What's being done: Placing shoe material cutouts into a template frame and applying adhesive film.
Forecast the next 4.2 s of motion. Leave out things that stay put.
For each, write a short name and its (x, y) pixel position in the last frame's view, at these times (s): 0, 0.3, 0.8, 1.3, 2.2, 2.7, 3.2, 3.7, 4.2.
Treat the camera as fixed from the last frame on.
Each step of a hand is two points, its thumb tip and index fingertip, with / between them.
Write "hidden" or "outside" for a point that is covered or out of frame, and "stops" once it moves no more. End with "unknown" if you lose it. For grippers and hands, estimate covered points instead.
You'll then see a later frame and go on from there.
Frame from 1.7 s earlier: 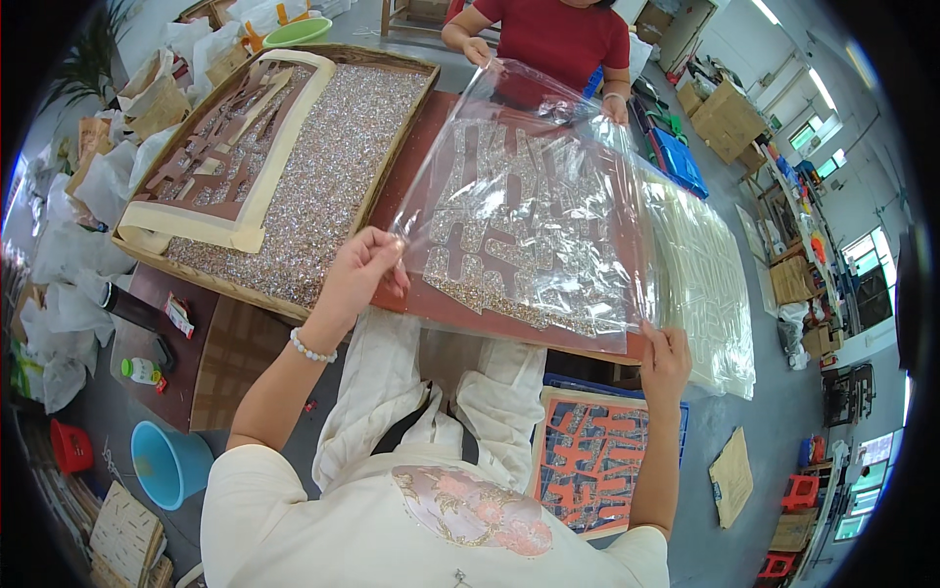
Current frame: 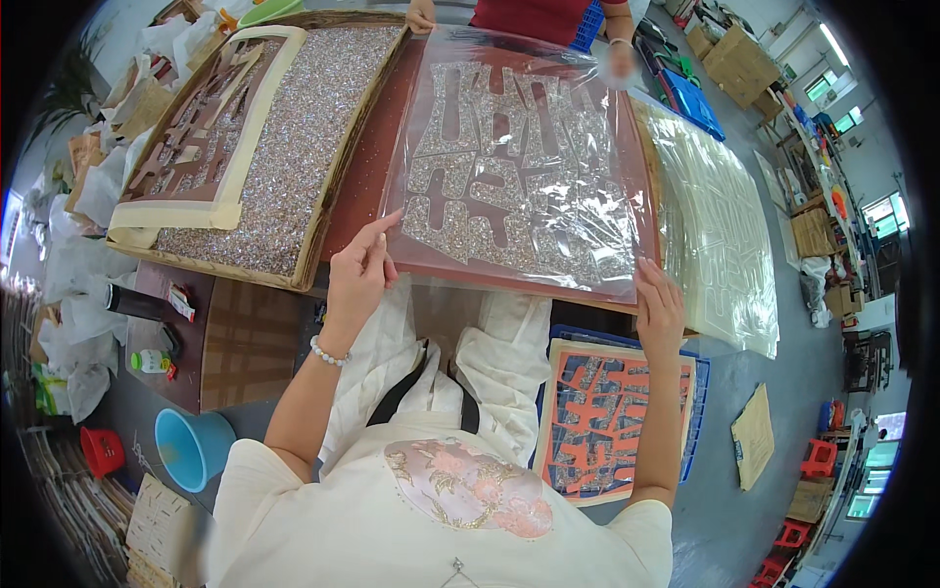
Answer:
clear plastic cover film: (521, 159) (518, 159) (513, 169) (510, 169) (507, 169) (508, 170) (502, 157) (512, 162) (499, 162)
left hand: (383, 238)/(399, 216) (391, 251)/(409, 224) (393, 252)/(404, 236) (398, 258)/(403, 243) (478, 209)/(481, 179) (455, 229)/(447, 192) (485, 146)/(473, 106) (470, 174)/(457, 141) (392, 287)/(382, 281)
right hand: (644, 288)/(639, 276) (646, 294)/(638, 274) (635, 294)/(624, 275) (631, 293)/(619, 274) (493, 215)/(499, 186) (553, 251)/(558, 225) (562, 143)/(573, 114) (551, 165)/(555, 149) (615, 187)/(636, 189)

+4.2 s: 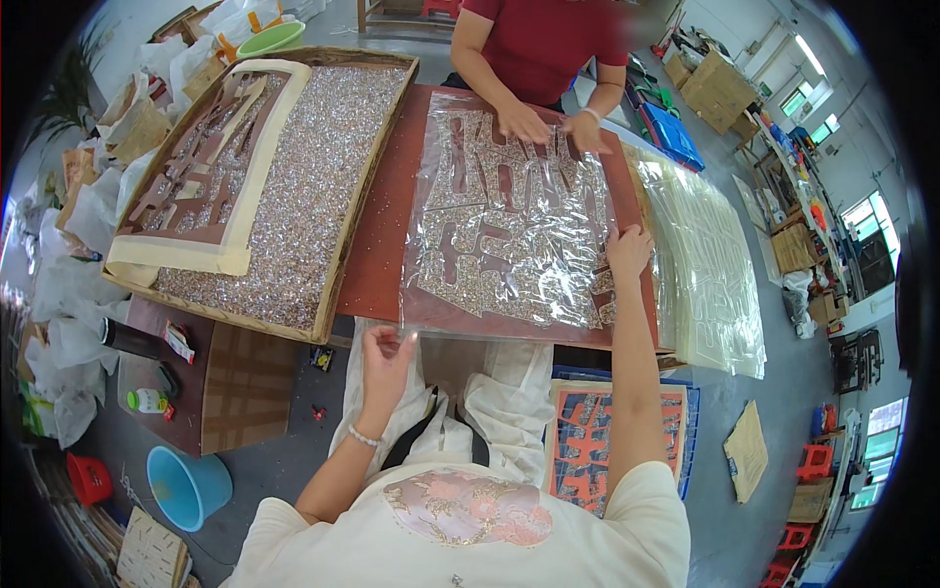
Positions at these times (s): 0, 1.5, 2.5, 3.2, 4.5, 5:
clear plastic cover film: (510, 215) (550, 233) (528, 216) (521, 325) (735, 564) (648, 457)
sheet of glittery rhinestone shapes: (510, 218) (539, 234) (523, 220) (517, 323) (735, 564) (647, 457)
orange cutout template with taped border: (609, 444) (632, 444) (826, 398) (635, 109) (517, 188) (517, 188)
left hand: (411, 337)/(399, 331) (402, 290)/(437, 314) (418, 289)/(435, 318) (475, 498)/(469, 514) (780, 531)/(759, 553) (611, 391)/(600, 398)
right hand: (611, 230)/(630, 230) (568, 434)/(571, 431) (878, 315)/(879, 329) outside (732, 533)/(727, 526) (633, 513)/(625, 510)

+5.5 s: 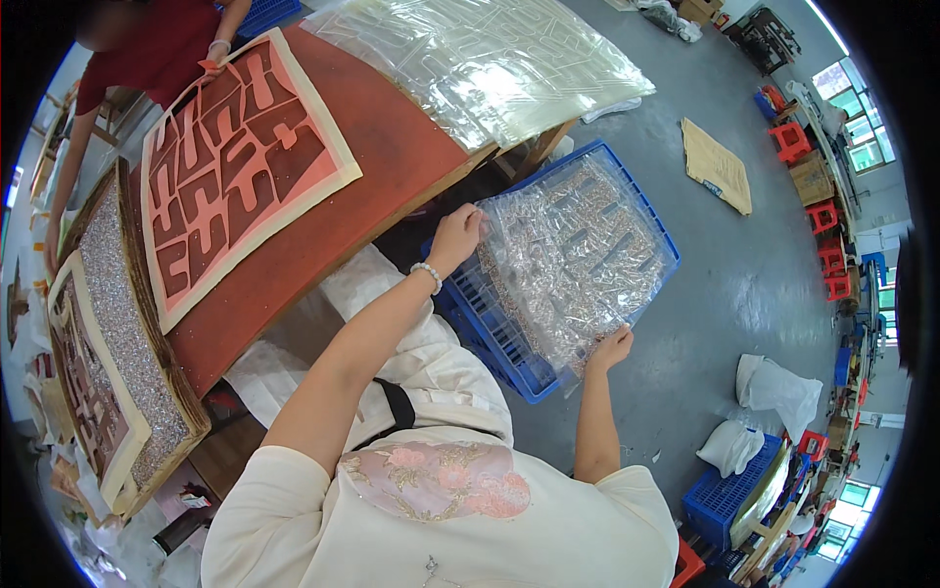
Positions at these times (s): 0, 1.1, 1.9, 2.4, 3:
clear plastic cover film: (570, 262) (548, 264) (537, 312) hidden hidden
sheet of glittery rhinestone shapes: (570, 262) (548, 264) (537, 312) hidden hidden
brown cutout template with taped border: (91, 379) (91, 379) (91, 379) (89, 380) (39, 383)
left hand: (480, 215)/(484, 221) (429, 240)/(415, 235) (93, 468)/(85, 503) (111, 500)/(118, 524) unknown
right hand: (624, 323)/(618, 326) (597, 301)/(609, 294) (428, 296)/(421, 279) (375, 329)/(364, 315) (343, 367)/(325, 354)

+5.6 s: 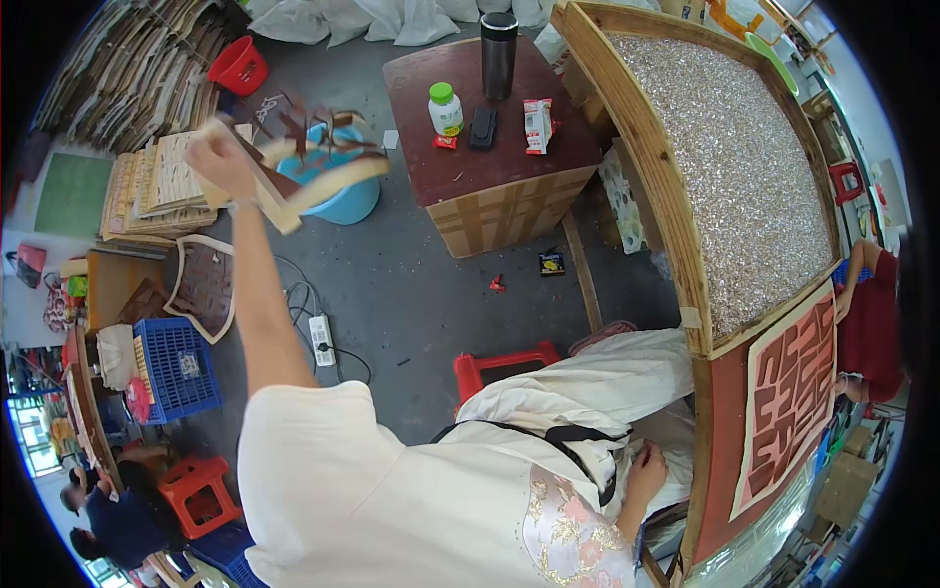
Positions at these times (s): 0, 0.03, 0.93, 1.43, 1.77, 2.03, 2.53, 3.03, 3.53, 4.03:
orange cutout template with taped border: (790, 394) (790, 394) (790, 394) (790, 394) (790, 394) (790, 394) (790, 394) (791, 401) (795, 414) (818, 439)
brown cutout template with taped border: (294, 165) (306, 169) (468, 297) stops
left hand: (218, 135)/(213, 134) (237, 151)/(234, 149) (526, 346)/(517, 338) outside unknown
right hand: (644, 449)/(647, 444) (645, 449)/(647, 443) (643, 443)/(646, 438) (632, 446)/(635, 444) (651, 449)/(653, 445) (667, 469)/(672, 463) (743, 515)/(749, 515) (752, 504)/(751, 511) (761, 507)/(766, 513) (822, 418)/(824, 419)

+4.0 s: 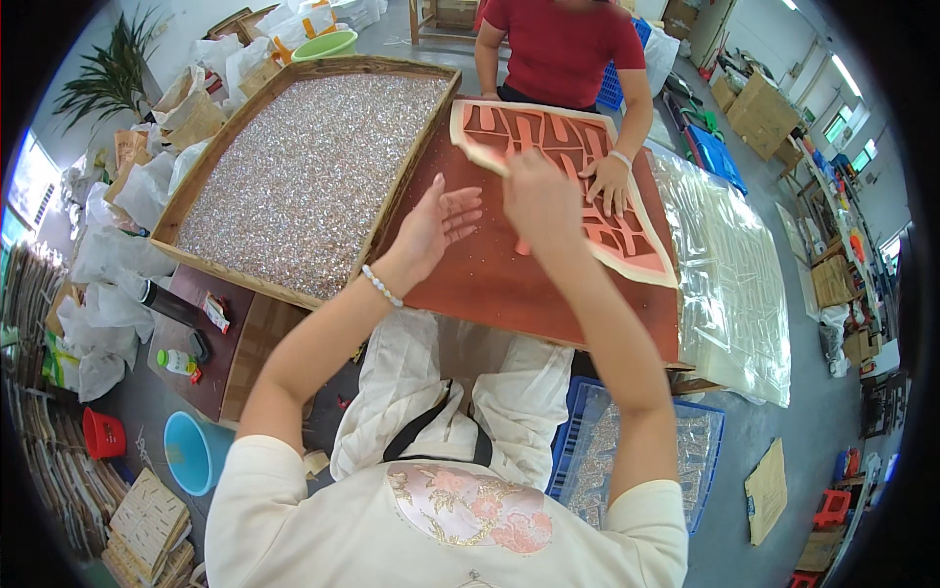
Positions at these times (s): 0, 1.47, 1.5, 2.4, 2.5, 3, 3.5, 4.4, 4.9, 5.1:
orange cutout template with taped border: (573, 179) (460, 63) (427, 66) (274, 204) (282, 192) stops
clear plastic sheet with outlined shapes: hidden hidden hidden (722, 271) (722, 271) (726, 281) (730, 241) (558, 240) (555, 233) (549, 228)
left hand: (456, 183)/(483, 196) (274, 44)/(279, 32) (251, 50)/(259, 42) (174, 149)/(158, 163) (169, 150)/(157, 165) (155, 223)/(158, 216) (344, 284)/(352, 269) (451, 241)/(452, 233) stops
right hand: (518, 176)/(523, 174) (674, 11)/(661, 2) (627, 14)/(612, 3) (703, 305)/(736, 299) (708, 327)/(739, 327) (696, 322)/(716, 322) (764, 256)/(757, 256) (605, 316)/(622, 297) (610, 303)/(624, 290) (615, 287)/(630, 273)

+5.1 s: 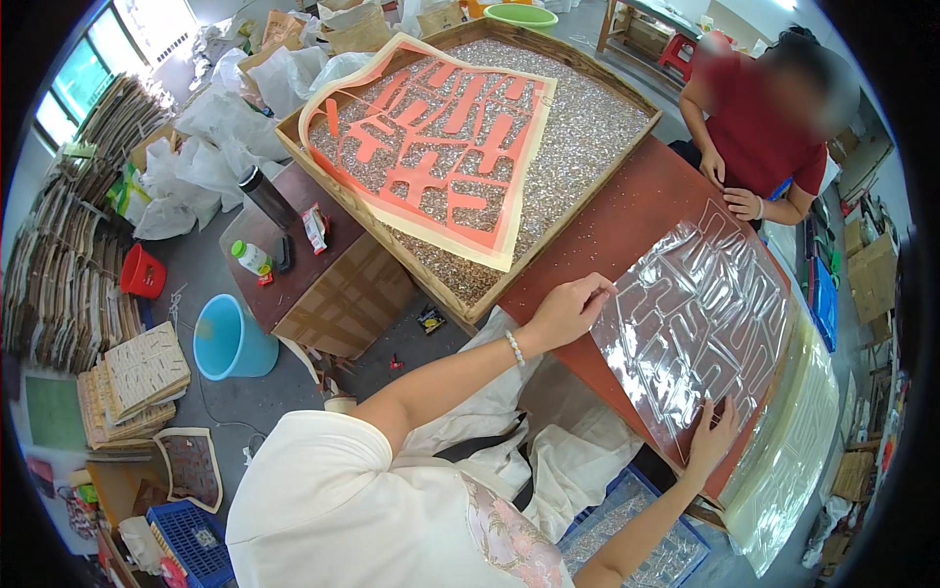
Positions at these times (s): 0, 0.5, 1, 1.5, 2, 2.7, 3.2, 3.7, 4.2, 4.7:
clear plastic sheet with outlined shapes: (695, 326) (691, 317) (691, 304) (697, 315) (703, 331) (701, 330) (697, 326) (701, 329) (693, 324) (717, 338)
left hand: (605, 297)/(609, 289) (607, 298)/(613, 283) (606, 304)/(614, 286) (607, 310)/(617, 299) (606, 304)/(612, 296) (603, 304)/(608, 298) (599, 302)/(605, 296) (603, 305)/(610, 299) (573, 293)/(582, 291) (594, 303)/(591, 309)
right hand: (712, 405)/(729, 399) (718, 395)/(732, 389) (719, 393)/(733, 388) (720, 395)/(734, 390) (718, 398)/(733, 392) (716, 398)/(730, 391) (714, 397)/(728, 391) (716, 397)/(729, 393) (717, 386)/(730, 381) (705, 413)/(712, 406)

